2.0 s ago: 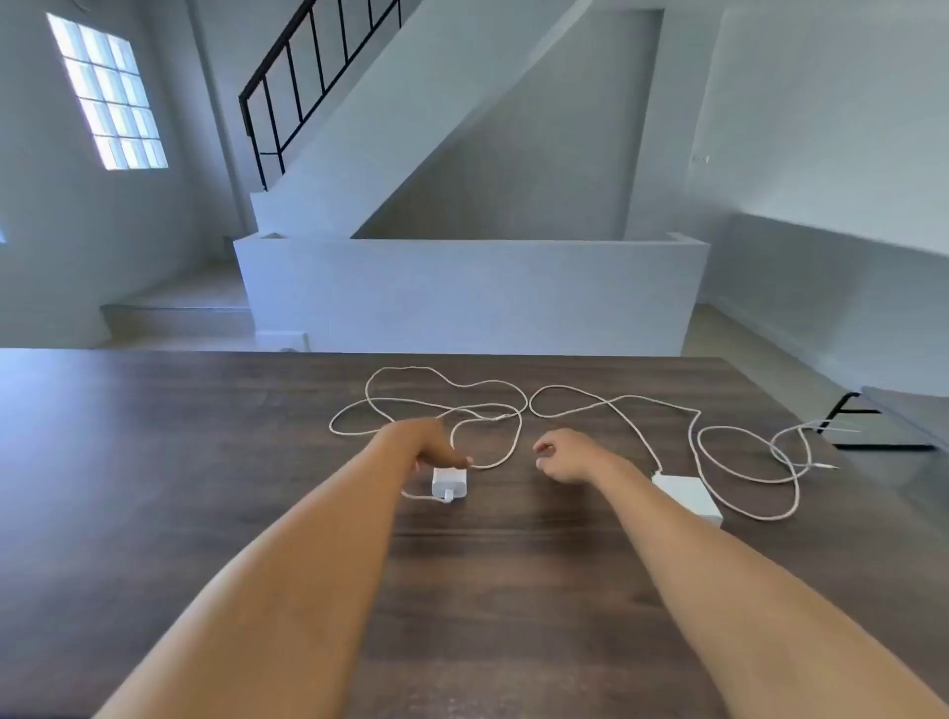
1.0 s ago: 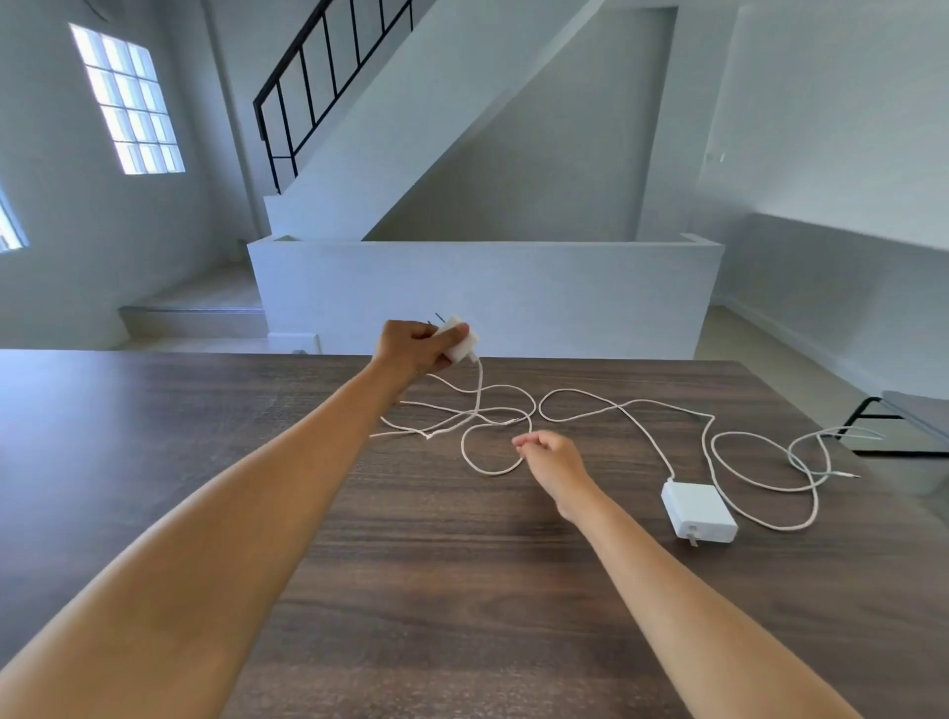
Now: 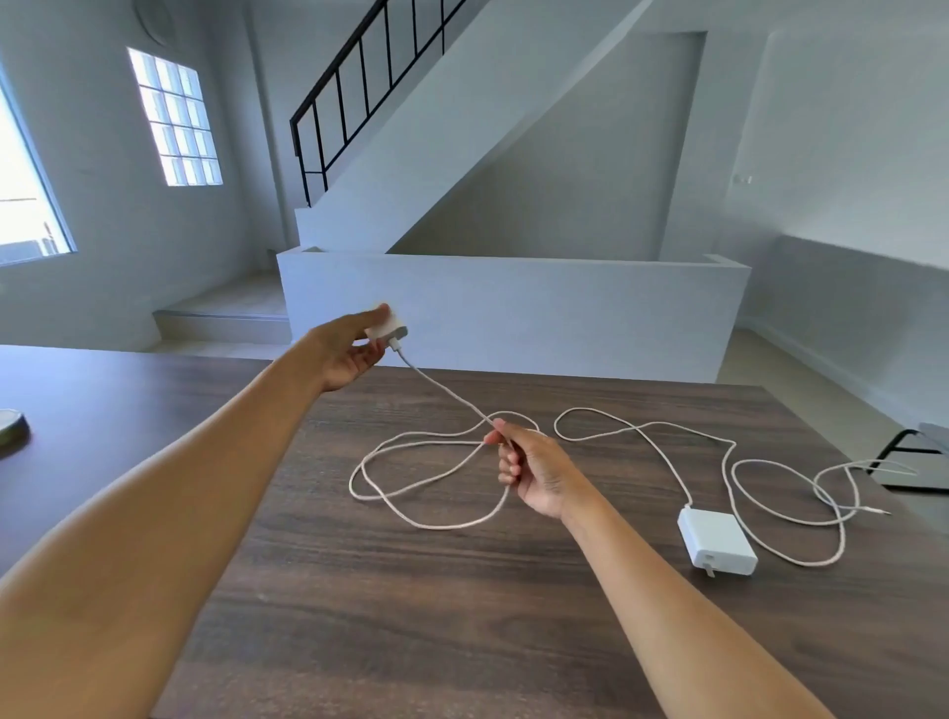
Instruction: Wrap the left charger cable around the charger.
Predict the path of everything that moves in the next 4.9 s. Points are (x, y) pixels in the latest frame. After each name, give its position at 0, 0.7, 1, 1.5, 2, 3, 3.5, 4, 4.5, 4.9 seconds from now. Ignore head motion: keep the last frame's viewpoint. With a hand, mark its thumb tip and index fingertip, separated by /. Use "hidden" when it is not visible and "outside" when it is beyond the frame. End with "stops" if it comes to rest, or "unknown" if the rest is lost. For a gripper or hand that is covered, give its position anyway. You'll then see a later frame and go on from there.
small white charger with cable: (387, 328) (436, 404) (428, 372) (413, 397) (409, 365) (419, 411) (403, 351) (419, 334) (408, 411) (409, 350)
left hand: (388, 311)/(389, 321) (438, 404)/(435, 408) (431, 369)/(421, 380) (412, 394)/(395, 406) (407, 361)/(389, 386) (425, 401)/(415, 416) (403, 347)/(391, 372) (408, 323)/(420, 338) (416, 398)/(394, 411) (408, 341)/(388, 372)
right hand: (490, 423)/(487, 441) (487, 344)/(492, 362) (470, 364)/(468, 380) (480, 353)/(474, 367) (455, 363)/(451, 381) (456, 356)/(472, 370) (429, 384)/(430, 400) (440, 389)/(458, 418) (452, 364)/(467, 376) (432, 378)/(429, 393)

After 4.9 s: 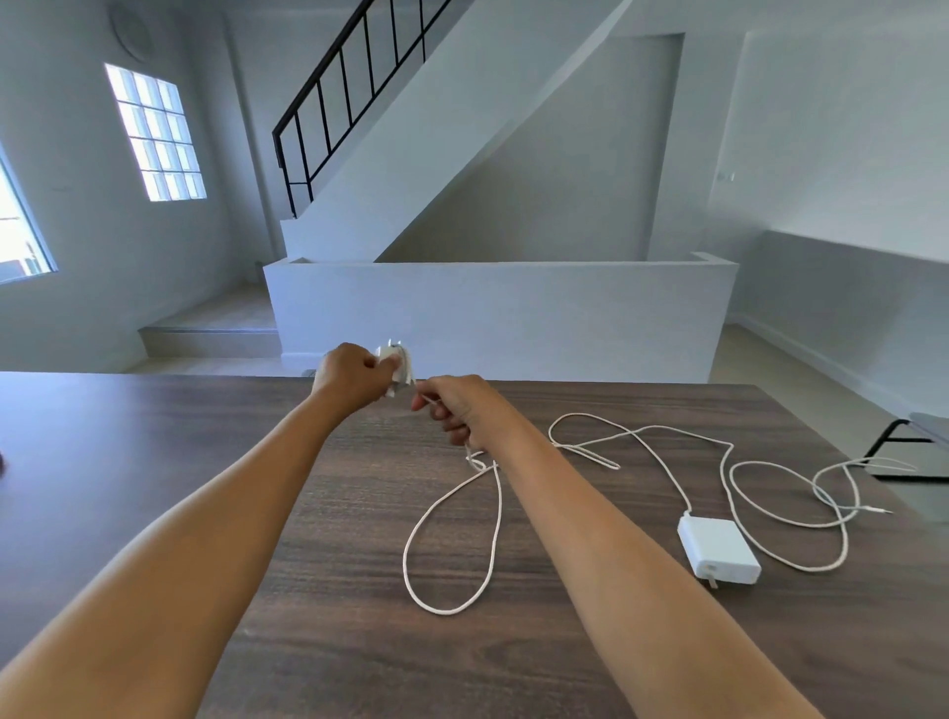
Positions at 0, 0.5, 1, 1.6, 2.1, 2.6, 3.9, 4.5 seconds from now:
small white charger with cable: (394, 365) (399, 337) (407, 403) (389, 357) (361, 339) (421, 391) (413, 380) (417, 378)
left hand: (393, 355)/(374, 388) (385, 329)/(395, 348) (396, 386)/(422, 407) (386, 345)/(392, 362) (363, 324)/(364, 343) (412, 375)/(426, 395) (414, 377)/(397, 393) (410, 378)/(407, 386)
right hand: (419, 393)/(416, 409) (421, 395)/(440, 433) (460, 368)/(509, 376) (464, 401)/(485, 421) (420, 451)/(460, 466) (462, 400)/(488, 422) (469, 365)/(505, 380) (491, 352)/(505, 369)

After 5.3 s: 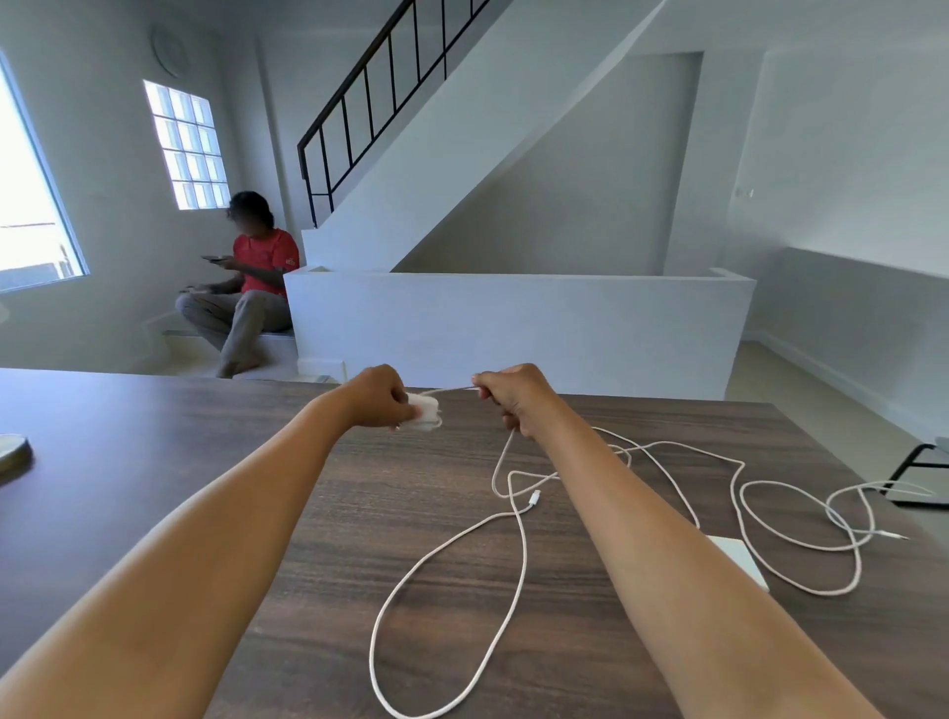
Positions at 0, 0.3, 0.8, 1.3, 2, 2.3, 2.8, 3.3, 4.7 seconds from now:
small white charger with cable: (421, 412) (423, 346) (415, 395) (396, 400) (407, 347) (398, 420) (392, 376) (398, 334) (423, 356)
left hand: (413, 410)/(392, 423) (413, 339)/(407, 360) (405, 371)/(417, 395) (396, 387)/(365, 408) (392, 333)/(415, 340) (399, 400)/(400, 423) (386, 358)/(365, 372) (388, 319)/(402, 331) (412, 343)/(425, 358)
right hand: (476, 381)/(482, 395) (445, 392)/(458, 420) (453, 397)/(494, 418) (455, 366)/(461, 390) (427, 405)/(445, 450) (452, 391)/(483, 416) (454, 373)/(453, 399) (431, 413)/(440, 450) (454, 410)/(477, 442)

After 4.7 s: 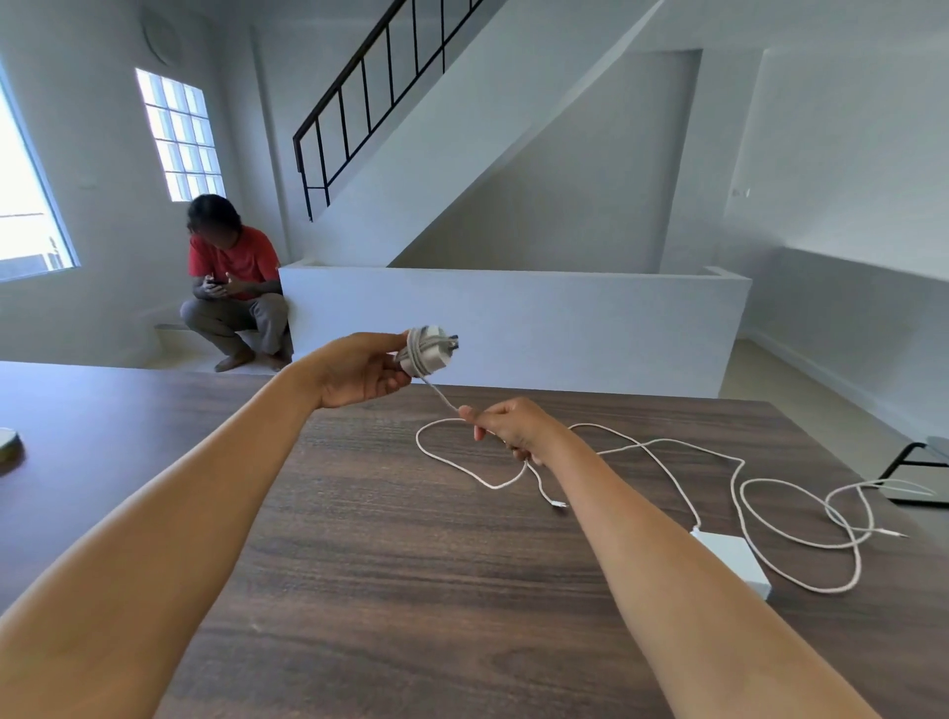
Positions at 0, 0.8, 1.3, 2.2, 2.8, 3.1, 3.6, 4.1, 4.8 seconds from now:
small white charger with cable: (426, 351) (406, 354) (426, 341) (391, 342) (430, 404) (417, 444) (412, 348) (432, 348) (400, 377)
left hand: (415, 338)/(427, 353) (397, 338)/(385, 361) (417, 319)/(428, 342) (379, 324)/(375, 348) (432, 379)/(433, 409) (427, 424)/(411, 440) (403, 327)/(400, 349) (419, 327)/(434, 347) (394, 364)/(371, 388)
right hand: (456, 406)/(479, 439) (460, 380)/(471, 402) (463, 386)/(486, 423) (441, 388)/(449, 412) (459, 401)/(490, 424) (470, 392)/(489, 415) (445, 391)/(452, 416) (465, 396)/(483, 434) (460, 382)/(471, 405)

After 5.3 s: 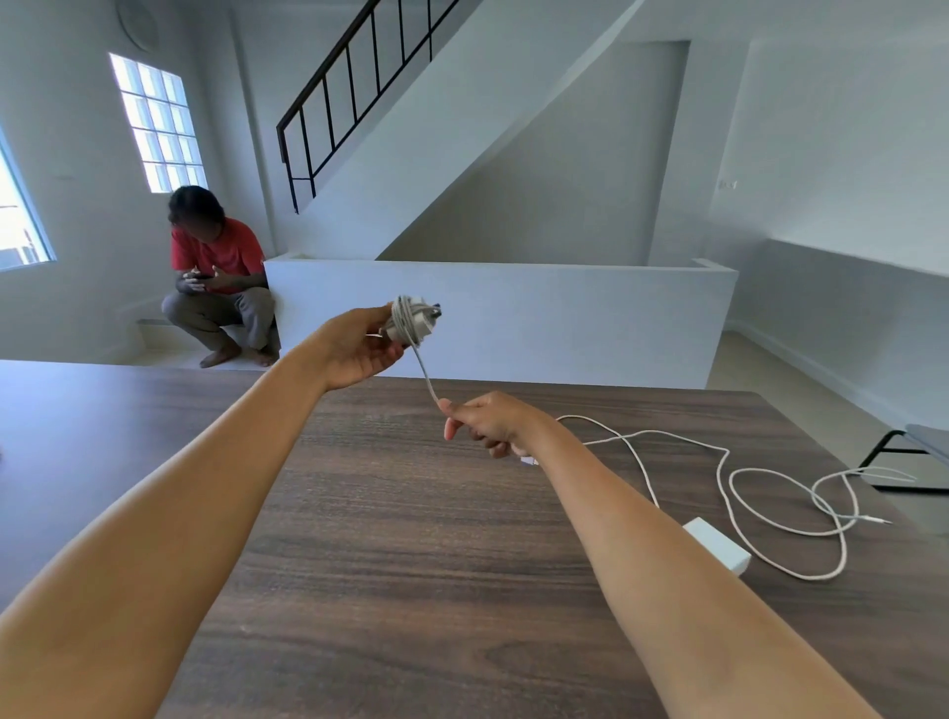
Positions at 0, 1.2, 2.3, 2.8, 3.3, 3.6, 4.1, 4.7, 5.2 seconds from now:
small white charger with cable: (411, 322) (412, 405) (400, 386) (402, 383) (396, 375) (407, 373) (418, 385) (436, 384) (442, 404)
left hand: (400, 306)/(411, 324) (423, 393)/(399, 381) (403, 336)/(385, 395) (404, 339)/(397, 379) (385, 359)/(411, 366) (402, 351)/(413, 374) (420, 355)/(388, 386) (449, 379)/(445, 385) (437, 381)/(452, 391)
right hand: (436, 400)/(447, 437) (459, 395)/(471, 416) (458, 423)/(465, 438) (467, 432)/(450, 442) (474, 442)/(458, 451) (482, 445)/(466, 456) (456, 436)/(452, 447) (473, 345)/(469, 365) (465, 360)/(464, 361)

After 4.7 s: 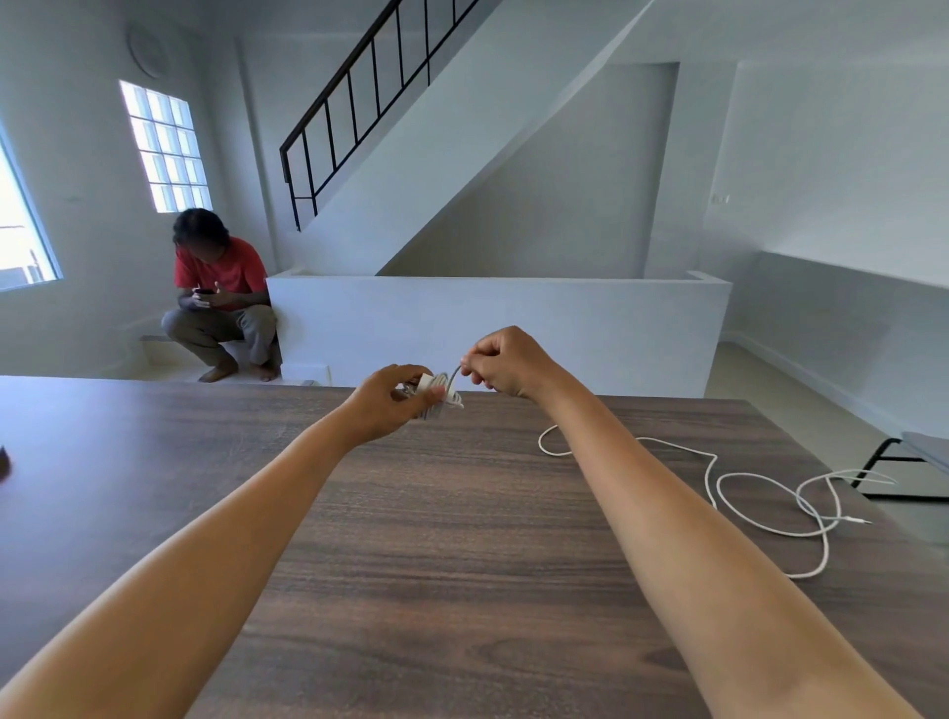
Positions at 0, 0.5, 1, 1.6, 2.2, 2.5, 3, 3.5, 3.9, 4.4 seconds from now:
small white charger with cable: (432, 393) (437, 412) (433, 393) (433, 402) (433, 408) (432, 407) (434, 404) (445, 399) stops
left hand: (444, 388)/(440, 394) (431, 389)/(447, 399) (425, 375)/(442, 389) (428, 383)/(445, 405) (432, 389)/(447, 411) (431, 389)/(445, 413) (432, 390)/(449, 413) (440, 378)/(453, 401) (440, 368)/(453, 390) (434, 375)/(447, 396)
right hand: (466, 356)/(462, 374) (459, 369)/(457, 370) (460, 379)/(462, 379) (466, 383)/(458, 380) (461, 390)/(464, 393) (463, 389)/(466, 392) (470, 386)/(471, 389) (476, 390)/(475, 391) (475, 378)/(466, 375) (482, 379)/(474, 364)

